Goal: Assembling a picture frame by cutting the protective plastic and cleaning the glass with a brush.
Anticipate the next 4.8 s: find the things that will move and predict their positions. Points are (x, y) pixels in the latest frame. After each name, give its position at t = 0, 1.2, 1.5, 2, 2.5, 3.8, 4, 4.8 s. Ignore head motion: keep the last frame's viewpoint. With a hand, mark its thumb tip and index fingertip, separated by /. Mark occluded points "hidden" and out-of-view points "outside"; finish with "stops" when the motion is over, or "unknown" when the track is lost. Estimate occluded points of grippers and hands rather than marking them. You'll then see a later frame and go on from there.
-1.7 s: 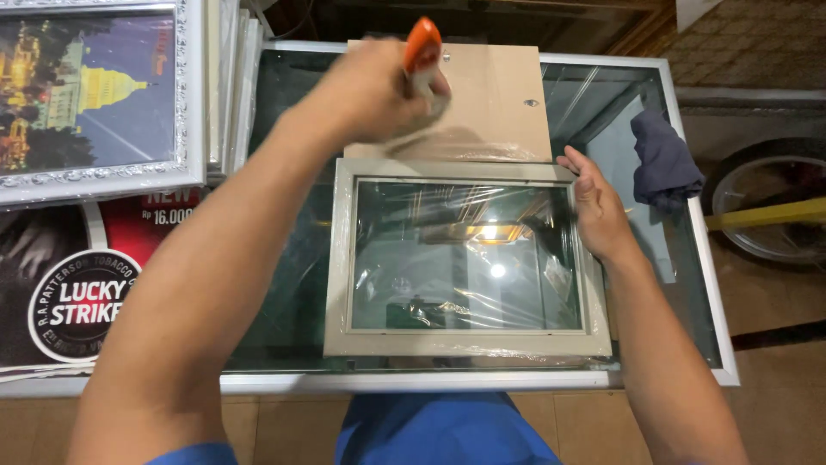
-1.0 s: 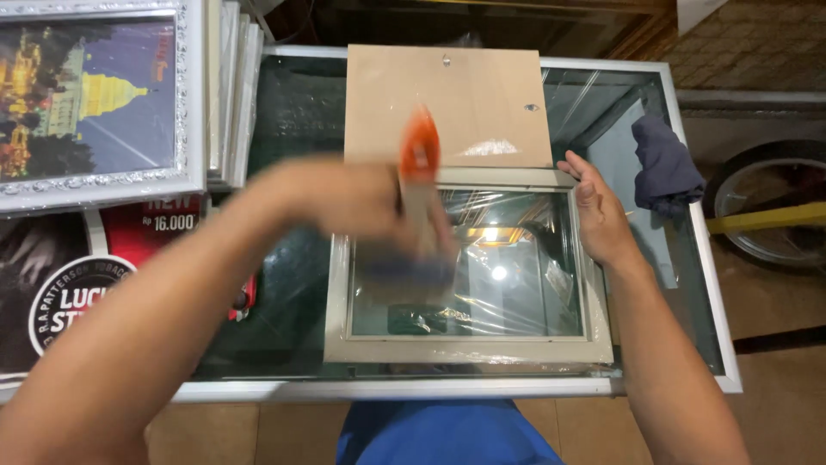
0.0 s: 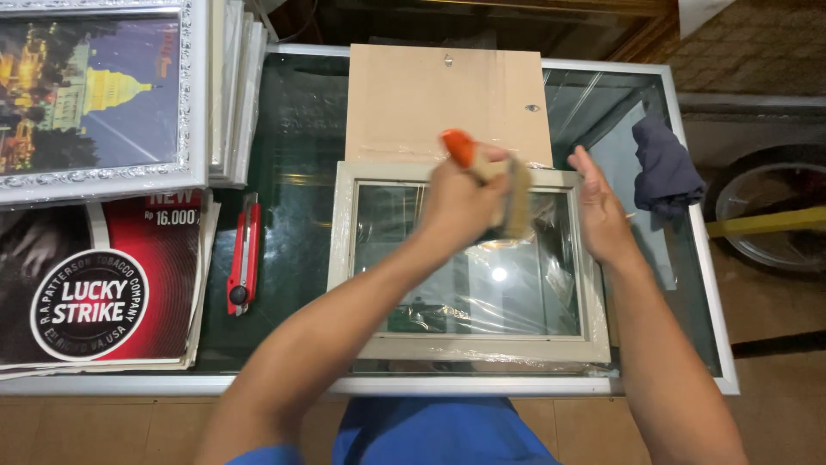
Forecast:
paintbrush with orange-tipped handle: (490, 181) (328, 237) (479, 256) (334, 280) (514, 304) (448, 121) (477, 276) (496, 109)
left hand: (504, 179)/(506, 157) (342, 246)/(355, 220) (503, 265)/(511, 237) (331, 303)/(349, 265) (530, 320)/(537, 290) (440, 148)/(436, 139) (484, 308)/(471, 287) (501, 146)/(486, 129)
right hand: (591, 175)/(579, 146) (582, 186)/(576, 147) (590, 183)/(575, 144) (596, 187)/(580, 150) (590, 185)/(579, 151) (572, 190)/(569, 150) stops

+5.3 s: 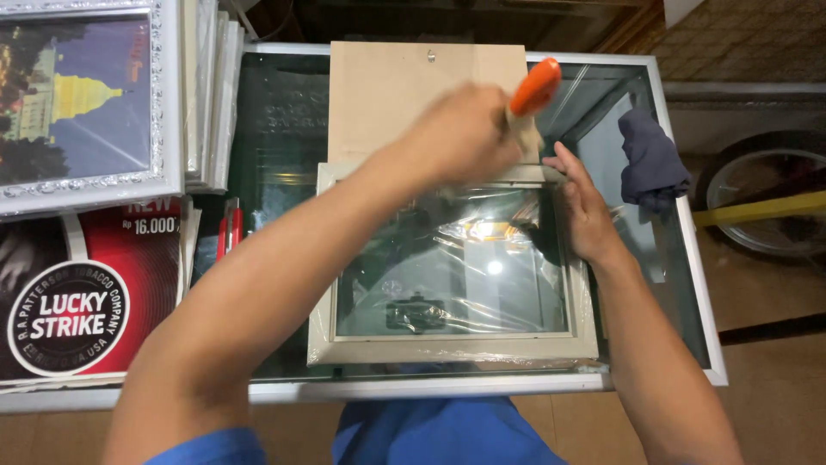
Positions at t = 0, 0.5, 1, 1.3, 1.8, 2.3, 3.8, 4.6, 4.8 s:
paintbrush with orange-tipped handle: (524, 119) (542, 123) (556, 153) (464, 168) (353, 184) (372, 193) (466, 334) (417, 259) (432, 386)
left hand: (522, 146)/(501, 140) (531, 153)/(516, 145) (569, 163)/(556, 157) (478, 167)/(460, 173) (373, 217)/(347, 183) (324, 158)/(324, 163) (350, 181)/(328, 165) stops
right hand: (565, 183)/(556, 146) (598, 172)/(569, 135) (604, 158)/(582, 118) (567, 172)/(569, 131) (437, 257)/(445, 163) (365, 204)/(356, 184) (442, 348)/(412, 331) (427, 283)/(408, 255) (441, 412)/(416, 393)

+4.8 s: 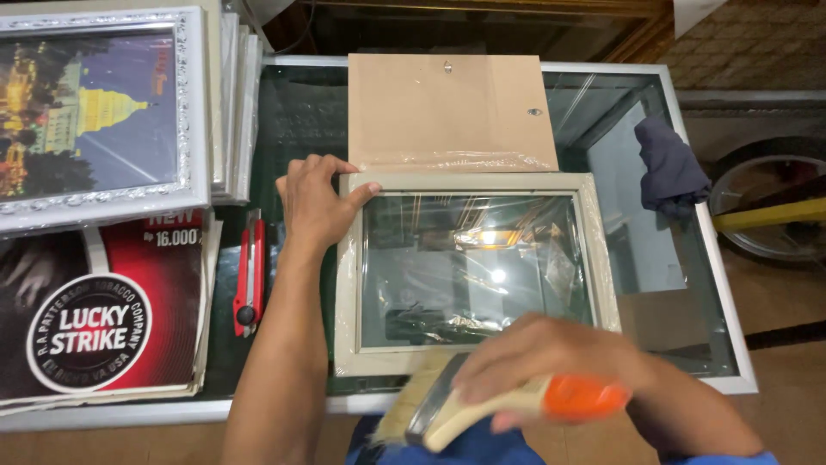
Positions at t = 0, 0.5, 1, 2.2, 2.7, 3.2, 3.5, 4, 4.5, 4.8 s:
paintbrush with orange-tipped handle: (484, 403) (424, 267) (548, 229) (627, 256) (527, 292) (602, 290) (599, 180) (519, 213) (459, 224) (432, 181)
left hand: (376, 192)/(353, 178) (358, 174)/(352, 175) (352, 172)/(344, 179) (352, 173)/(344, 182) (352, 171)/(344, 181) (352, 174)/(344, 182) (351, 175)/(343, 183) (354, 179)/(343, 181) (355, 178)/(344, 182) (347, 171)/(342, 167)
right hand: (496, 429)/(469, 411) (427, 284)/(422, 268) (532, 247)/(523, 242) (602, 262)/(596, 229) (501, 301)/(493, 253) (599, 321)/(561, 300) (580, 207)/(575, 177) (505, 240)/(491, 233) (452, 240)/(437, 223) (429, 203)/(425, 192)

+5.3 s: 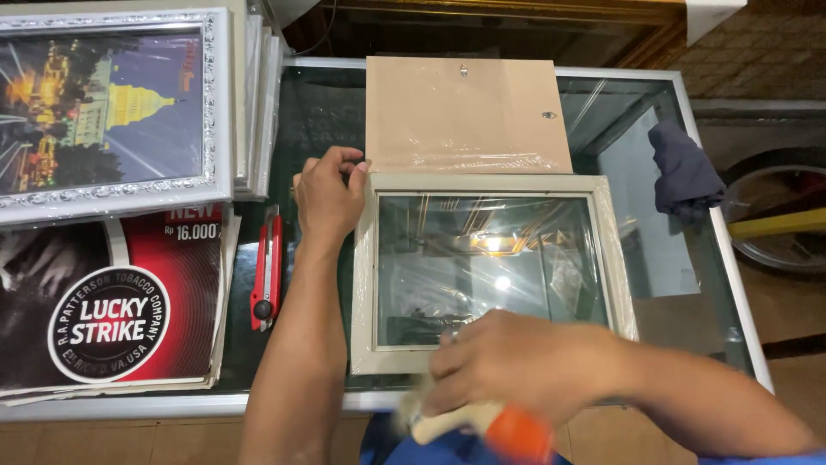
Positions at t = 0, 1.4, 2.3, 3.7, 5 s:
paintbrush with orange-tipped handle: (465, 420) (505, 243) (611, 256) (558, 307) (446, 282)
left hand: (362, 168)/(359, 161) (373, 173)/(364, 176) (369, 169)/(359, 180) stops
right hand: (510, 414)/(440, 412) (481, 243)/(472, 211) (590, 263)/(575, 230) (540, 311)/(517, 276) (451, 302)/(421, 269)

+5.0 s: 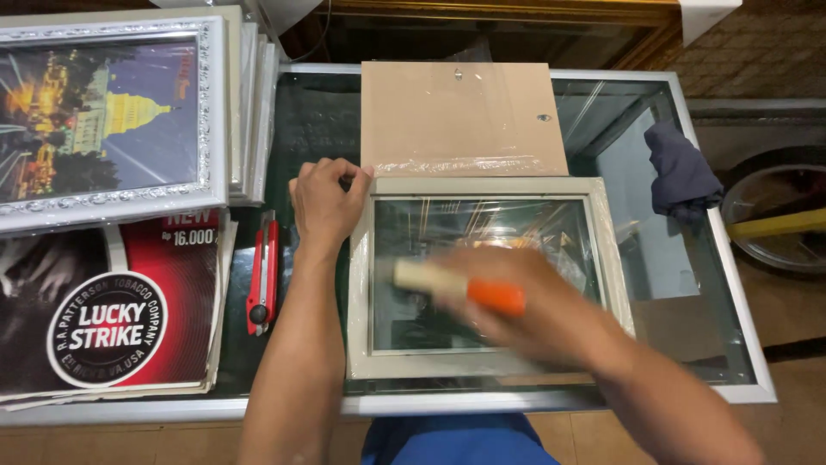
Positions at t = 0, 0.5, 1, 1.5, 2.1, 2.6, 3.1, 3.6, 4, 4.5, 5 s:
paintbrush with orange-tipped handle: (445, 284) (420, 392) (417, 239) (622, 213) (617, 193) (645, 230) (611, 172) (618, 190) (457, 206) (520, 308) (518, 260)
left hand: (366, 171)/(357, 183) (361, 168)/(354, 167) (350, 162)/(349, 161) (395, 196)/(370, 183) (400, 195)/(371, 181) (398, 192)/(371, 179) (398, 193)/(376, 176) (400, 193)/(378, 177) (379, 177)/(376, 182) stops
right hand: (450, 304)/(420, 272) (422, 421)/(402, 395) (426, 240)/(402, 226) (639, 237)/(621, 216) (595, 192)/(615, 242) (616, 223)/(603, 196) (615, 148)/(598, 144) (627, 167)/(611, 162) (430, 207)/(438, 183) (512, 309)/(492, 289) (486, 267)/(478, 226)

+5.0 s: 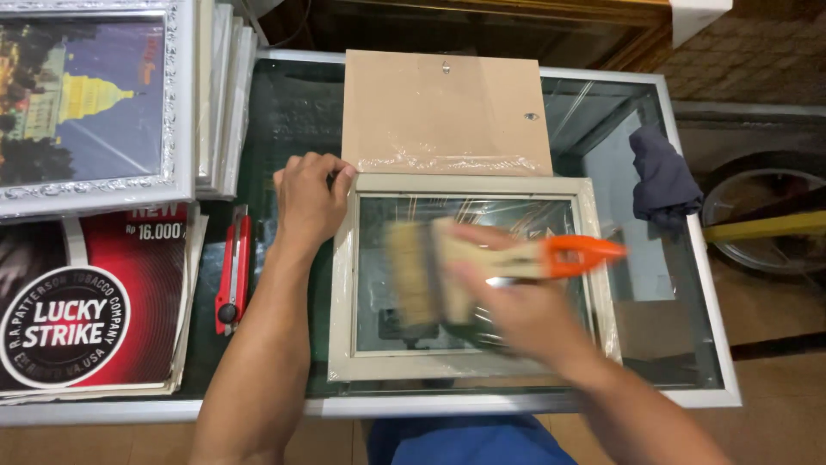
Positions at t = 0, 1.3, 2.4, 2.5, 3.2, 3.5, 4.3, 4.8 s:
paintbrush with orange-tipped handle: (490, 265) (640, 207) (540, 199) (623, 199) (596, 166) (600, 337) (618, 223) (425, 214)
left hand: (347, 172)/(347, 175) (346, 175)/(344, 176) (360, 183)/(345, 175) (369, 187)/(345, 178) (369, 187)/(347, 177) (369, 186)/(347, 177) (351, 169)/(340, 171) (345, 170)/(334, 160)
right hand: (458, 272)/(451, 230) (621, 205)/(620, 185) (514, 195)/(530, 187) (616, 197)/(611, 180) (584, 166)/(588, 154) (575, 340)/(573, 327) (595, 216)/(595, 202) (405, 212)/(407, 189)

